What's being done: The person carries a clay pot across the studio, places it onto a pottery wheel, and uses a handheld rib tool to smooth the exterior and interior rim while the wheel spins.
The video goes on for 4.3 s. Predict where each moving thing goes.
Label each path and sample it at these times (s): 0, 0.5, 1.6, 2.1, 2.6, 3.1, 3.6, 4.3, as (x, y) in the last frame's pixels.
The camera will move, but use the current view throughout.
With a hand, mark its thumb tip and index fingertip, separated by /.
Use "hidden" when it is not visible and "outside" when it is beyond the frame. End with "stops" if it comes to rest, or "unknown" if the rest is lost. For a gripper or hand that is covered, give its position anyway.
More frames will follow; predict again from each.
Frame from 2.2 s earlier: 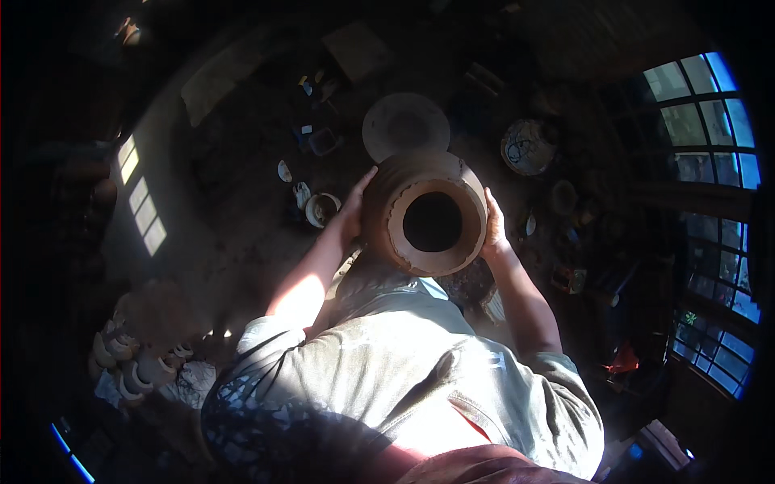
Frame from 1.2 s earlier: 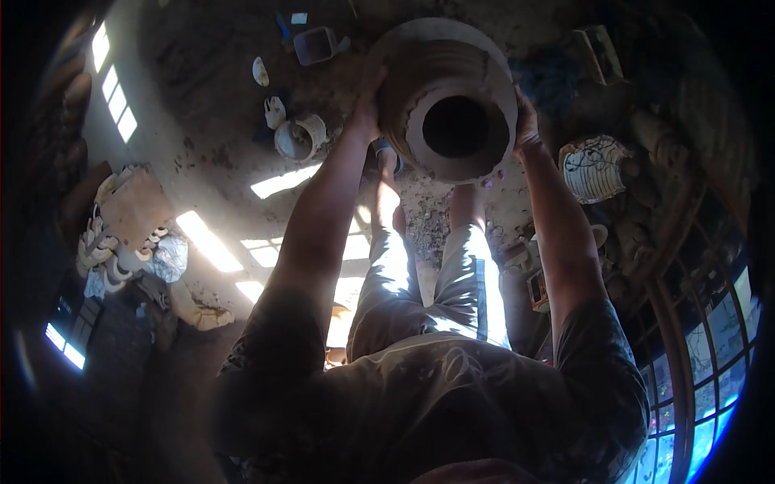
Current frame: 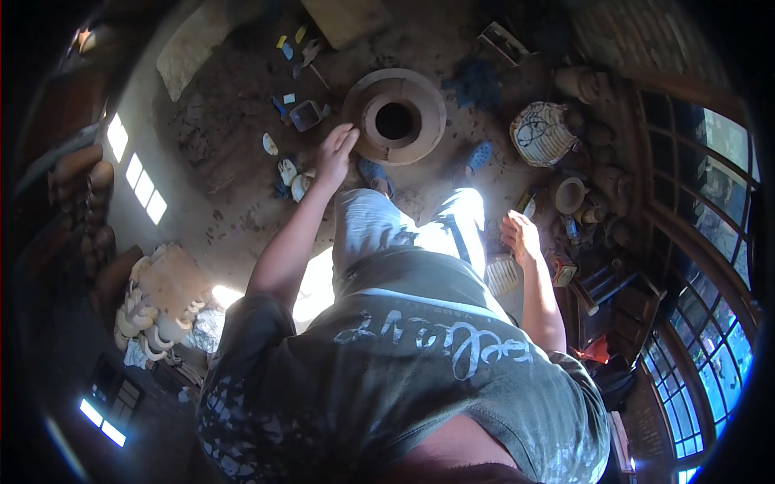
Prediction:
left hand: (357, 133)/(355, 128) (578, 141)/(575, 114) unknown
right hand: (512, 213)/(509, 212) (633, 136)/(592, 109) (613, 53)/(586, 46) unknown

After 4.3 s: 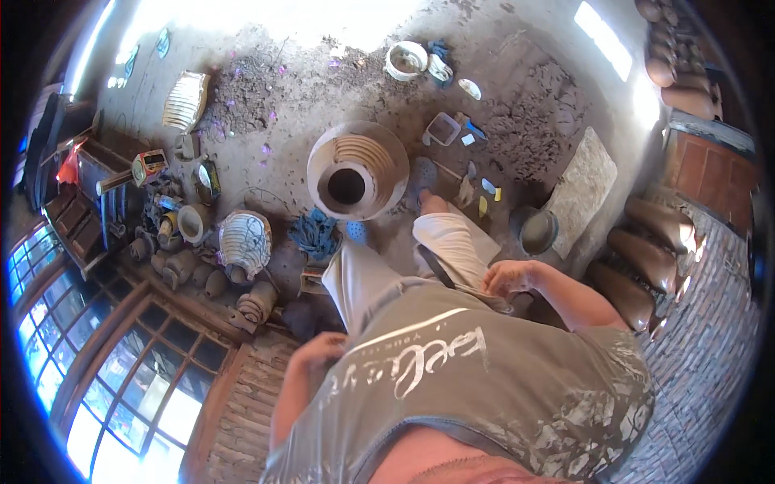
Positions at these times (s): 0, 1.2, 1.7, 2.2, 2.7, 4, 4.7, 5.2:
ribbed clay pot: (352, 177) (352, 177) (353, 173) (349, 175) (342, 176) (341, 166) (343, 171) (348, 177)
blue rib tool: (488, 186) (488, 186) (488, 186) (488, 186) (486, 186) (496, 129) (408, 171) (466, 112)
left hand: (346, 354)/(353, 345) (340, 260)/(335, 256) (332, 215)/(297, 214) (333, 196)/(299, 197) (324, 202)/(290, 205) (332, 187)/(298, 189) (339, 191)/(302, 191) (338, 205)/(306, 200)
right hand: (488, 297)/(485, 297) (443, 162)/(439, 151) (472, 137)/(474, 131) (489, 186)/(491, 182) (485, 187)/(485, 183) (496, 117)/(496, 117) (397, 157)/(394, 155) (465, 97)/(464, 94)

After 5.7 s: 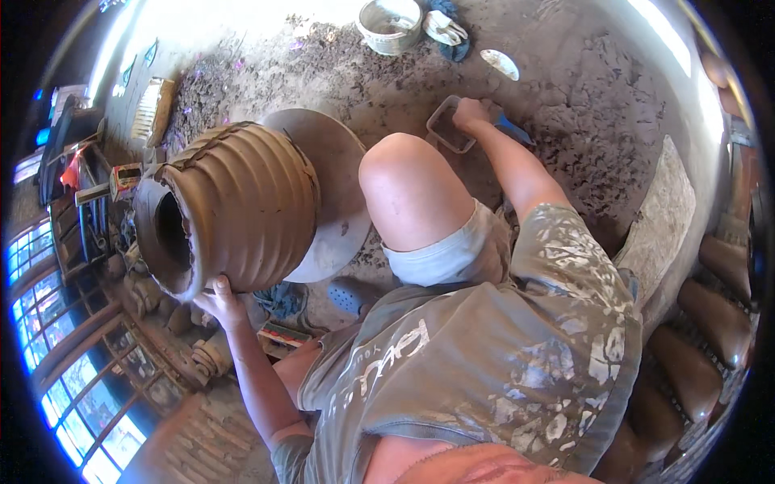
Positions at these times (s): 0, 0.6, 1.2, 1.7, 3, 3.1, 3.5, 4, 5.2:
ribbed clay pot: (230, 211) (236, 200) (227, 225) (230, 243) (236, 251) (234, 251) (228, 254) (222, 256) (219, 242)
round pottery wheel: (309, 196) (295, 207) (267, 268) (258, 281) (261, 281) (260, 281) (256, 289) (257, 289) (259, 280)
blue rib tool: (452, 114) (463, 108) (160, 114) (157, 216) (190, 276) (203, 276) (151, 224) (157, 245) (217, 261)
left hand: (217, 276)/(187, 259) (226, 270)/(200, 229) (232, 255)/(177, 259) (262, 241)/(186, 257) (236, 257)/(177, 239) (233, 259)/(175, 236) (255, 256)/(185, 263) (237, 264)/(170, 265) (228, 259)/(166, 252)
right hand: (460, 113)/(461, 111) (462, 103)/(459, 98) (157, 138)/(145, 136) (149, 222)/(145, 224) (177, 283)/(179, 291) (186, 283)/(191, 290) (147, 235)/(142, 232) (155, 256)/(151, 261) (202, 262)/(202, 277)

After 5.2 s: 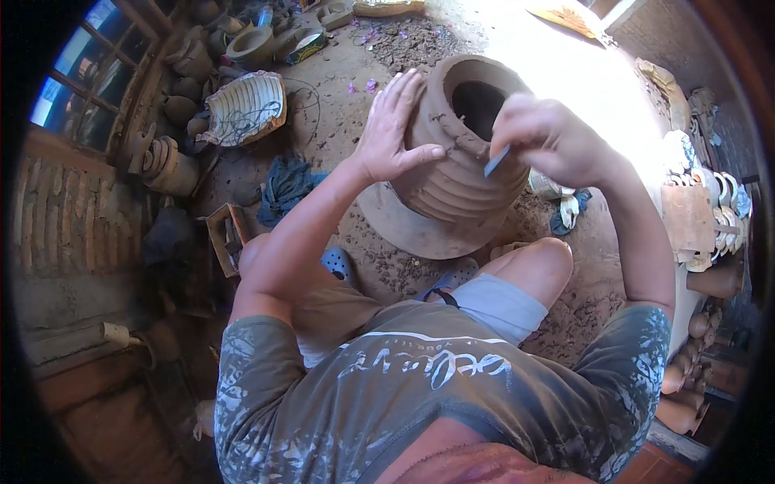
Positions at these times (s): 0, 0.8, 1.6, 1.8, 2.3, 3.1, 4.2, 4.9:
ribbed clay pot: (464, 142) (477, 146) (477, 141) (473, 143) (469, 146) (476, 148) (469, 152) (508, 149)
round pottery wheel: (432, 190) (450, 180) (448, 182) (434, 185) (412, 185) (431, 178) (450, 173) (467, 180)
blue rib tool: (498, 159) (467, 101) (491, 50) (468, 50) (500, 86) (474, 104) (467, 128) (478, 66)
left hand: (442, 153)/(415, 75) (469, 169)/(430, 75) (455, 145)/(448, 62) (470, 159)/(446, 68) (484, 171)/(430, 82) (463, 177)/(438, 87) (428, 162)/(444, 69) (476, 54)/(473, 33)
right hand: (520, 153)/(500, 151) (466, 86)/(456, 72) (503, 51)/(496, 41) (480, 51)/(472, 42) (504, 89)/(488, 80) (472, 85)/(465, 71) (466, 123)/(457, 112) (495, 56)/(478, 31)

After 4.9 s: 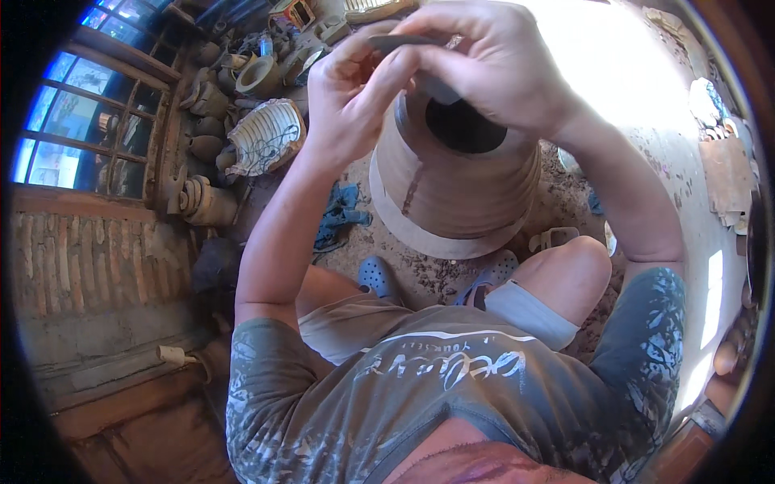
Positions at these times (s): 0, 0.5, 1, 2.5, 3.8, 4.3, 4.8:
ribbed clay pot: (458, 155) (458, 155) (459, 150) (458, 137) (468, 142) stops
round pottery wheel: (448, 184) (448, 184) (446, 187) (456, 182) (469, 192) stops
blue rib tool: (420, 67) (460, 75) (439, 118) (465, 130) (586, 233) (607, 218) (630, 199)
left hand: (413, 56)/(413, 31) (412, 131)/(356, 79) (467, 176)/(402, 97) (384, 75)/(377, 35) (435, 113)/(425, 117) (387, 41)/(371, 6) (440, 86)/(443, 48)
right hand: (430, 51)/(401, 33) (462, 58)/(452, 44) (430, 110)/(416, 96) (480, 136)/(456, 133) (582, 238)/(584, 235) (559, 278)/(556, 276) (562, 276)/(559, 275)

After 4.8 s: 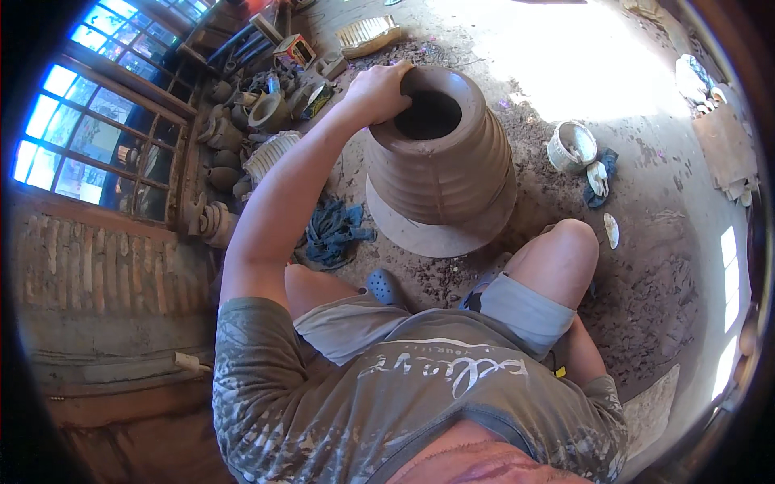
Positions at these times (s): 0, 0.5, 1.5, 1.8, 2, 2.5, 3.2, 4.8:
ribbed clay pot: (437, 145) (432, 147) (437, 143) (435, 138) (439, 137) (397, 149) (435, 142) (439, 143)
round pottery wheel: (442, 189) (426, 194) (411, 192) (409, 189) (410, 188) (384, 186) (399, 183) (416, 180)
blue rib tool: (612, 177) (629, 148) (490, 102) (433, 94) (430, 72) (379, 99) (410, 102) (414, 117)
left hand: (406, 101)/(406, 69) (371, 105)/(365, 87) (421, 177)/(387, 106) (436, 184)/(382, 121) (428, 182)/(378, 118) (363, 107)/(361, 95) (429, 171)/(377, 135) (410, 172)/(371, 119)
right hand: (565, 273)/(562, 273) (631, 139)/(628, 139) (470, 95)/(468, 94) (439, 89)/(440, 83) (420, 71)/(424, 67) (377, 122)/(374, 114) (409, 111)/(426, 116) (415, 129)/(407, 121)

